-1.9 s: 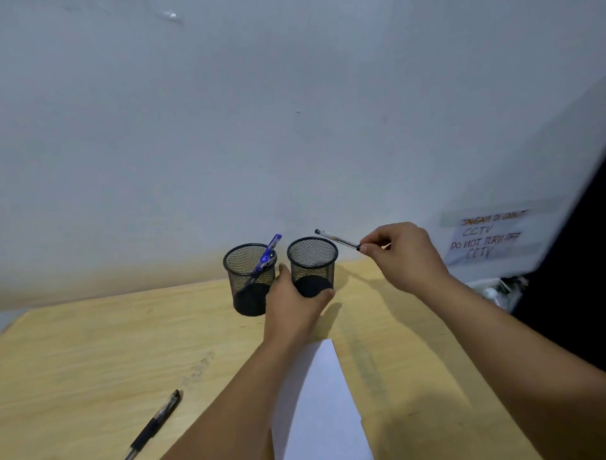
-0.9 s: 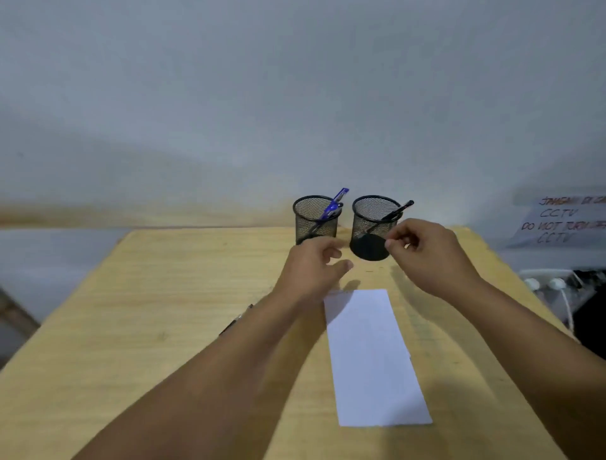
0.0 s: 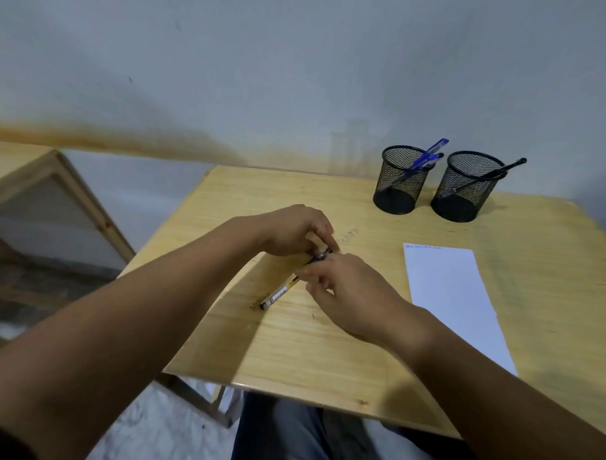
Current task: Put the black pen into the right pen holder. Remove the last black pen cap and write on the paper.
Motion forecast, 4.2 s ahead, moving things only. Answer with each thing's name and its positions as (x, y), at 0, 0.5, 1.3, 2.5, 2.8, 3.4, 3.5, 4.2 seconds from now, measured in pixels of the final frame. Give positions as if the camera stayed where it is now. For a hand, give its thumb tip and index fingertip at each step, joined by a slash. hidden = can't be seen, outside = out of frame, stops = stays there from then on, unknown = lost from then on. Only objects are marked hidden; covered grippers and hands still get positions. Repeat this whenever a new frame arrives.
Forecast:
black pen with clear labeled barrel: (294, 280) (345, 276) (467, 259) (516, 254) (540, 234) (511, 232) (506, 229) (500, 229)
pen cap with black clip: (323, 255) (325, 253) (417, 257) (368, 241) (358, 238) stops
left hand: (318, 253)/(339, 248) (321, 251)/(329, 248) (412, 252)/(422, 253) (401, 246)/(401, 227) (444, 279)/(421, 226) (450, 286)/(420, 224) stops
right hand: (311, 278)/(295, 275) (343, 278)/(340, 273) (426, 254)/(431, 261) (499, 246)/(481, 243) (485, 244)/(480, 236) (461, 241)/(467, 241) (463, 238)/(465, 242) (457, 238)/(462, 245)

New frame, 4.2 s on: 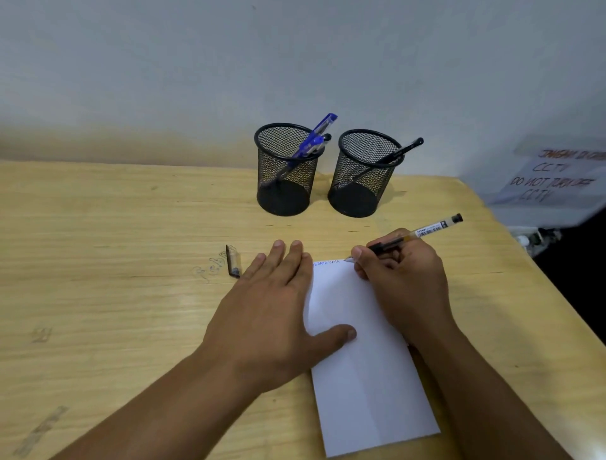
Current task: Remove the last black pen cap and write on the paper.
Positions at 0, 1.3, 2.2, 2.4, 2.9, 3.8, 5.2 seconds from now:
black pen with clear labeled barrel: (405, 239) (408, 238) (412, 238) (410, 238) (410, 237) (421, 239) (479, 213)
pen cap with black clip: (232, 262) (232, 262) (232, 262) (232, 262) (232, 262) (231, 263) (375, 230)
left hand: (354, 323)/(312, 232) (354, 324)/(313, 232) (355, 321)/(314, 232) (356, 322)/(314, 232) (354, 320)/(314, 232) (253, 260)/(241, 254) (371, 242)/(393, 240)
right hand: (359, 244)/(365, 252) (359, 248)/(368, 252) (364, 246)/(373, 250) (362, 247)/(371, 250) (361, 246)/(372, 250) (363, 246)/(369, 244) (419, 232)/(432, 225)

